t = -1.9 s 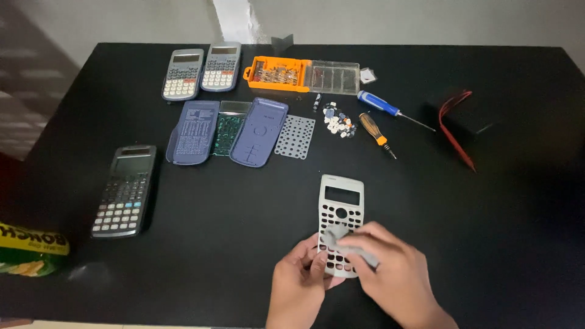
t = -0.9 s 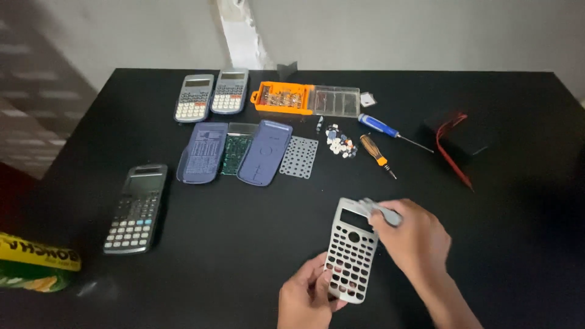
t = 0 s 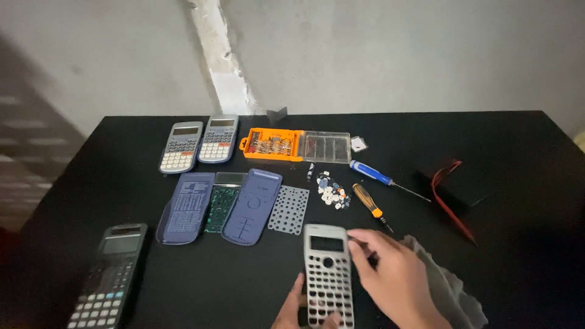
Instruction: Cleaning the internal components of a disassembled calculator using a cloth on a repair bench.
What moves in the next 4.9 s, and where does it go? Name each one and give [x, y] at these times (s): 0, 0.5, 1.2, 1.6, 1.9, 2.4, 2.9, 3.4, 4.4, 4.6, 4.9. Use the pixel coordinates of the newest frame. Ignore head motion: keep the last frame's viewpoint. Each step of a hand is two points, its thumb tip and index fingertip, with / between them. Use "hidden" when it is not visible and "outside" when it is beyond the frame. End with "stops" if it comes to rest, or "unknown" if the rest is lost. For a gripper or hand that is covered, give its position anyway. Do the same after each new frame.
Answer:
left hand: [338, 307]/[296, 276] [340, 300]/[301, 266] [354, 240]/[336, 215] [331, 222]/[319, 207] [314, 206]/[313, 197] [297, 212]/[305, 199] [295, 227]/[301, 200] [285, 222]/[298, 198] [289, 208]/[287, 190] [289, 206]/[287, 189] [288, 205]/[288, 185]
right hand: [354, 249]/[351, 234] [336, 210]/[332, 207] [363, 204]/[369, 189] [372, 198]/[373, 187] [371, 197]/[375, 188] [369, 192]/[372, 181] [366, 196]/[367, 186] [370, 197]/[367, 189] stops

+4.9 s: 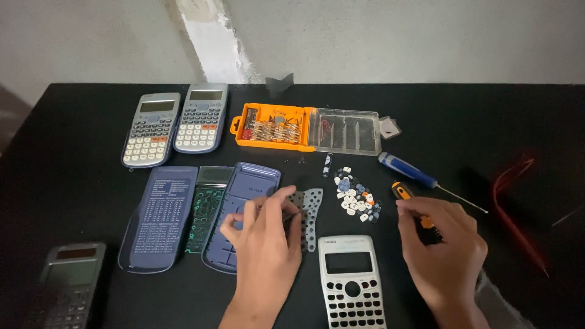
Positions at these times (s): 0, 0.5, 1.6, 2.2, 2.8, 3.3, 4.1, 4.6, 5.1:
gray rubber keypad membrane: [304, 218] [302, 211] [298, 204] [296, 196] [287, 193] [293, 208] [296, 203] [298, 204] [306, 215]
left hand: [294, 220]/[295, 193] [293, 215]/[292, 189] [287, 214]/[283, 192] [293, 208]/[272, 191] [273, 203]/[270, 176] [293, 222]/[290, 174] [293, 211]/[299, 198] [292, 204]/[291, 185] [301, 209]/[301, 191]
right hand: [407, 212]/[404, 202] [406, 211]/[402, 202] [406, 211]/[401, 202] [406, 212]/[402, 201] [407, 213]/[404, 202] [407, 212]/[402, 202] [406, 212]/[402, 202] [406, 212]/[402, 201] [374, 230]/[373, 217]

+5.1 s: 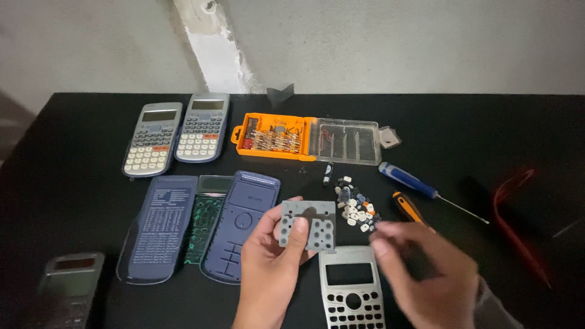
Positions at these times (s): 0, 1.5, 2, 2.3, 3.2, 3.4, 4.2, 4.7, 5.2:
gray rubber keypad membrane: [308, 226] [353, 243] [353, 248] stops
left hand: [303, 220]/[303, 201] [345, 244]/[348, 233] [338, 242]/[344, 233] [338, 245]/[344, 232] [341, 246]/[346, 236] [340, 245]/[346, 239] [340, 245]/[343, 236] [339, 244]/[344, 240] [342, 247]/[345, 244]
right hand: [376, 241]/[375, 228] [369, 239]/[373, 250] [370, 242]/[365, 235] [366, 246]/[359, 242] [368, 247]/[363, 238] [370, 248]/[372, 242] [370, 250]/[366, 241] [369, 249]/[366, 243] [369, 248]/[368, 237]

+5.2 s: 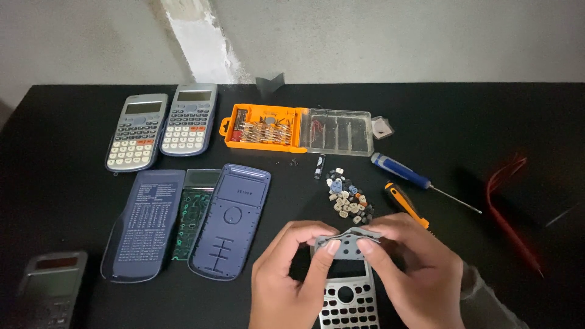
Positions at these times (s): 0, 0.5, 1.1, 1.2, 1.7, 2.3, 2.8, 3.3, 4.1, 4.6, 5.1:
white calculator front shell: [346, 304] [346, 304] [346, 304] [346, 304] [346, 304] [346, 304] [346, 304] [346, 304] [346, 304] [255, 307] outside
gray rubber keypad membrane: [347, 244] [347, 244] [347, 248] [349, 248] [353, 249] [332, 245] [273, 205] [294, 222] [274, 199] stops
left hand: [332, 240]/[335, 238] [330, 239]/[332, 237] [328, 238]/[334, 241] [329, 238]/[334, 241] [331, 240]/[339, 236] [335, 248]/[332, 232] [267, 204]/[264, 192] [280, 205]/[283, 195] [370, 278]/[329, 224] outside/[267, 294] outside/[166, 322]
right hand: [361, 241]/[359, 230] [361, 242]/[357, 235] [363, 242]/[359, 238] [364, 241]/[360, 238] [369, 245]/[367, 236] [362, 250]/[357, 235] [385, 225]/[386, 211] [391, 219]/[390, 210] [409, 218]/[410, 205] [423, 219]/[425, 202] [423, 215]/[424, 203]

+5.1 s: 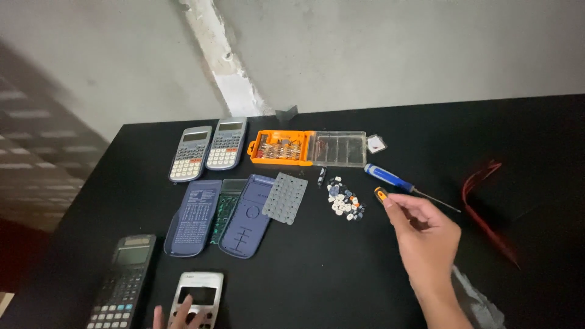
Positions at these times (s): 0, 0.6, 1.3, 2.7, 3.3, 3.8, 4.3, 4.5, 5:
gray rubber keypad membrane: [284, 198] [284, 198] [284, 198] [284, 198] [284, 198] [287, 201] [298, 195] stops
small cylindrical battery: [322, 176] [322, 176] hidden outside outside outside [360, 328] [359, 327] [362, 324]
blue calculator back shell: [249, 216] [249, 216] [249, 216] [249, 216] [250, 214] [262, 215] stops
left hand: [203, 325]/[204, 308] [340, 237]/[309, 203] [323, 177]/[321, 165] outside [264, 242]/[238, 211] [284, 236]/[255, 214] [305, 221]/[293, 199] [306, 223]/[299, 208] [287, 229]/[299, 207]
right hand: [385, 204]/[387, 196] [394, 202]/[397, 192] [398, 197]/[401, 189] outside outside outside outside outside outside/[363, 328]

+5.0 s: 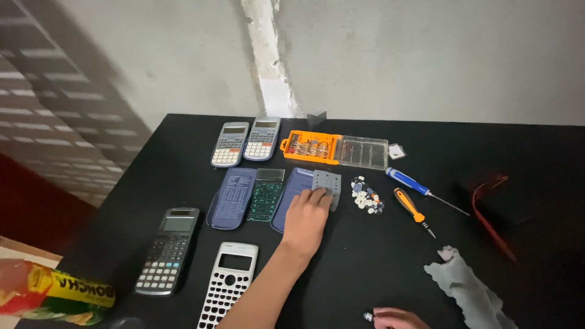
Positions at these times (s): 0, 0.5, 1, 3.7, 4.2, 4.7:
gray rubber keypad membrane: [326, 188] [330, 199] [352, 291] [359, 321] stops
small cylindrical battery: [368, 317] [368, 318] [405, 314] [361, 322] [361, 322] hidden
black multimeter with red leads: [491, 208] [491, 208] [491, 208] [522, 204] [482, 328] outside
left hand: [315, 216]/[328, 198] [323, 200]/[322, 175] [338, 274]/[339, 245] unknown
right hand: outside/[370, 319] outside/[379, 324] [416, 319]/[415, 315] [517, 213]/[536, 190] outside/[510, 303] outside

